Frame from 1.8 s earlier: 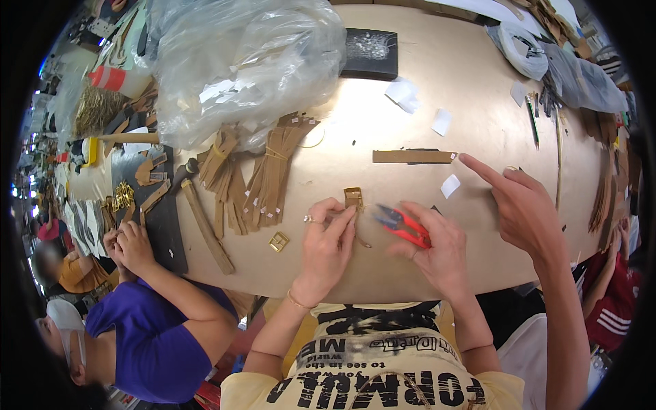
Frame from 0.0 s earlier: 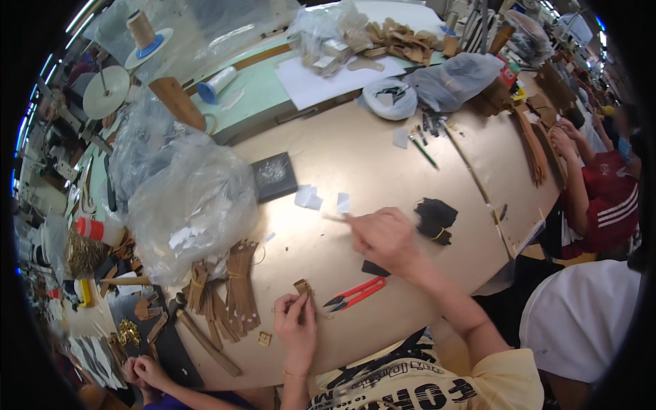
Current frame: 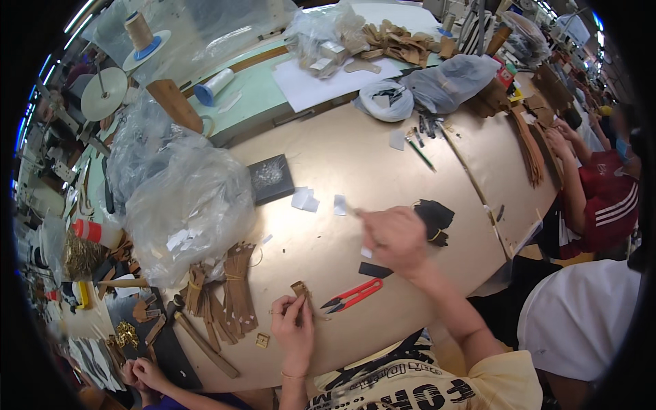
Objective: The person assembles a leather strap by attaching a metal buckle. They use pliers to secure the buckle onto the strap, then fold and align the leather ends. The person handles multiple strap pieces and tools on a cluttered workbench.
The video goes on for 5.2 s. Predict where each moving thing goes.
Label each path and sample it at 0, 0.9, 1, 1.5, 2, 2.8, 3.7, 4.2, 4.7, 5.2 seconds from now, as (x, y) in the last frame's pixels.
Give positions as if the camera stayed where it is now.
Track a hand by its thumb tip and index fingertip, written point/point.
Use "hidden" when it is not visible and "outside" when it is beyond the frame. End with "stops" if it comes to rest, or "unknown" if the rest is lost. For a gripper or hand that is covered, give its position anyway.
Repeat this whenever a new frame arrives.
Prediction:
brown leather strap with gold buckle: (301, 298) (306, 295) (306, 295) (307, 295) (317, 297) (324, 297) (322, 307) (327, 300) (331, 298) (278, 327)
red-handled thread snips: (354, 295) (349, 299) (351, 300) (339, 292) (354, 297) (357, 274) (373, 316) (374, 293) (369, 274) (326, 297)
flat brown leather strip: (355, 211) (438, 214) stops
left hand: (305, 303)/(302, 295) (308, 304)/(304, 296) (306, 303)/(303, 296) (306, 304)/(302, 297) (322, 312)/(314, 306) (322, 309)/(323, 286) (334, 314)/(319, 288) (328, 309)/(306, 273) (315, 311)/(288, 282) (300, 302)/(308, 310)
right hand: (373, 228)/(364, 216) (355, 312)/(348, 293) (359, 308)/(352, 290) (347, 300)/(333, 276) (329, 321)/(335, 289) (337, 291)/(343, 296) (353, 307)/(343, 298) (341, 300)/(345, 297) (339, 291)/(339, 294) (313, 307)/(316, 305)

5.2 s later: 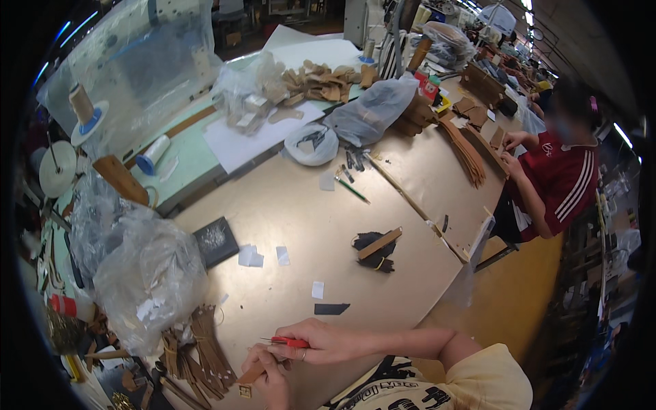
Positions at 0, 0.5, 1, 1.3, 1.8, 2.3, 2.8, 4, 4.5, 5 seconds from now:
brown leather strap with gold buckle: (252, 376) (283, 360) (277, 343) (275, 366) (247, 356) (251, 363) (275, 354) (269, 361) stops
red-handled thread snips: (288, 342) (311, 320) (296, 304) (291, 320) (284, 353) (284, 355) (325, 378) (297, 352) (298, 352) (292, 352)
left hand: (266, 351)/(277, 356) (284, 349)/(299, 348) (273, 345)/(274, 346) (278, 370)/(282, 369) (232, 366)/(249, 358) (259, 373)/(257, 368) (282, 372)/(266, 361) (280, 369)/(264, 363) (281, 370)/(267, 364) (276, 367)/(263, 364)
right hand: (277, 353)/(281, 351) (291, 340)/(298, 341) (277, 311)/(290, 316) (282, 339)/(282, 334) (286, 366)/(261, 342) (286, 373)/(260, 338) (300, 363)/(285, 361) (300, 364)/(276, 343) (300, 362)/(276, 342) (288, 360)/(276, 345)

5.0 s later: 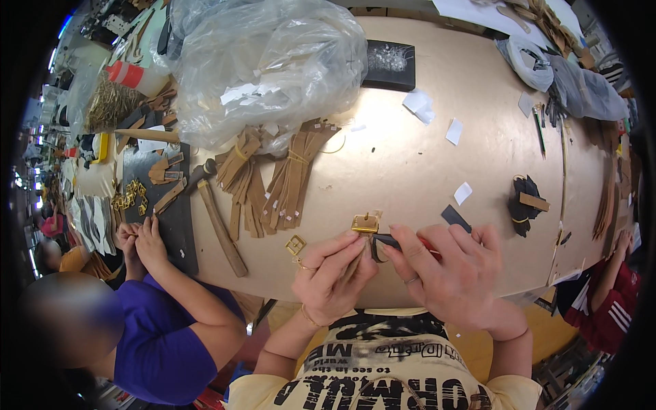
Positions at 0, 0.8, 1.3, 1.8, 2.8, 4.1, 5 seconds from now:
brown leather strap with gold buckle: (366, 235) (373, 231) (373, 230) (370, 229) (354, 233) (378, 195) (377, 220)
red-handled thread snips: (410, 247) (410, 238) (413, 240) (413, 241) (434, 211) (401, 224) (411, 219)
left hand: (366, 248)/(361, 237) (368, 243)/(364, 231) (369, 243)/(366, 230) (372, 245)/(369, 232) (349, 247)/(346, 235) (370, 235)/(370, 210) (365, 220)/(368, 220)
right hand: (395, 251)/(400, 227) (402, 251)/(405, 217) (403, 252)/(411, 222) (400, 251)/(408, 222) (416, 210)/(428, 201) (403, 222)/(391, 205) (388, 222)/(387, 233)

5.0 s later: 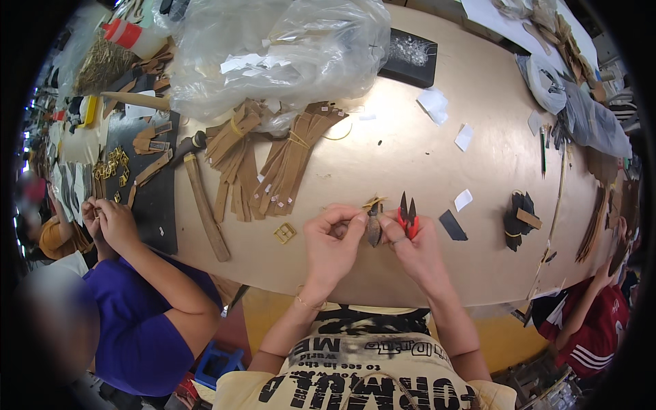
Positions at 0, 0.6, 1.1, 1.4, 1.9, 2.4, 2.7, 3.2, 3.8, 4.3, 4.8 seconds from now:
brown leather strap with gold buckle: (373, 215) (375, 208) (378, 201) (378, 202) (379, 204) (396, 221) (401, 245) (392, 232) (393, 225) (393, 220) (398, 222)
red-handled thread snips: (408, 218) (404, 222) (404, 206) (402, 207) (410, 213) (430, 243) (446, 251) (435, 260) (429, 239) (427, 238) (442, 240)
left hand: (361, 214)/(364, 214) (368, 211)/(368, 210) (367, 206)/(367, 206) (368, 205)/(368, 206) (367, 205)/(368, 206) (381, 233)/(381, 229) (383, 254)/(391, 247) (377, 244)/(381, 231) (381, 237)/(383, 227) stops
right hand: (384, 219)/(381, 230) (399, 234)/(407, 205) (402, 216)/(405, 196) (409, 217)/(403, 195) (404, 217)/(410, 204) (392, 231)/(401, 239) (409, 241)/(403, 262) (397, 243)/(401, 243) (419, 257)/(424, 221) (420, 248)/(421, 221) (416, 226)/(421, 231)

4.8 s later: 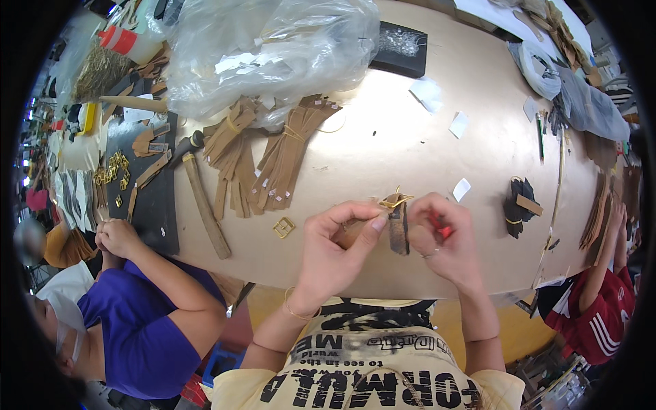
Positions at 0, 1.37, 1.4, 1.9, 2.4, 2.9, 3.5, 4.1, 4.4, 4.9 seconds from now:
brown leather strap with gold buckle: (396, 211) (396, 213) (397, 213) (392, 210) (386, 202) (373, 217) (404, 254) (386, 215) (376, 225) (363, 218)
red-handled thread snips: (441, 228) (431, 227) (427, 229) (421, 225) (412, 216) (502, 208) (443, 265) (453, 243) (415, 251) (429, 226)
left hand: (380, 223)/(380, 215) (386, 213)/(381, 225) (385, 213)/(381, 225) (384, 217)/(383, 224) (380, 214)/(378, 220) (359, 220)/(355, 229) (385, 265)/(384, 295) (367, 227)/(360, 249) (365, 231)/(363, 236) (367, 232)/(366, 210)
right hand: (413, 214)/(419, 220) (418, 249)/(429, 203) (417, 248)/(426, 204) (413, 241)/(421, 210) (405, 226)/(414, 211) (486, 204)/(490, 197) (401, 273)/(404, 288) (404, 242)/(419, 221) (386, 234)/(388, 224) (403, 221)/(396, 225)

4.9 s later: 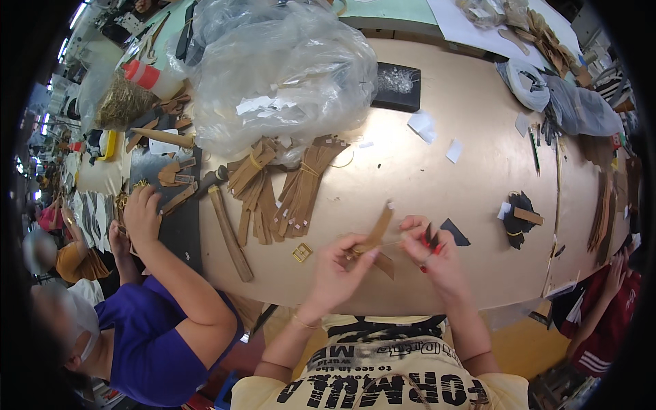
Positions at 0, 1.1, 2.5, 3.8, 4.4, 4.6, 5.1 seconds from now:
brown leather strap with gold buckle: (373, 242) (388, 253) (367, 232) (401, 245) (397, 251) (399, 246) (394, 232)
red-handled thread snips: (430, 244) (430, 255) (474, 190) (482, 191) stops
left hand: (377, 254)/(375, 234) (383, 262)/(374, 201) (354, 226)/(381, 207) (388, 268)/(401, 250) (387, 264)/(394, 252) (392, 256)/(399, 244) (386, 244)/(390, 228)
right hand: (408, 242)/(402, 246) (400, 243)/(407, 234) (440, 207)/(467, 174) (405, 255)/(404, 244) (406, 256)/(421, 250) (410, 254)/(427, 246) (424, 236)/(449, 213)

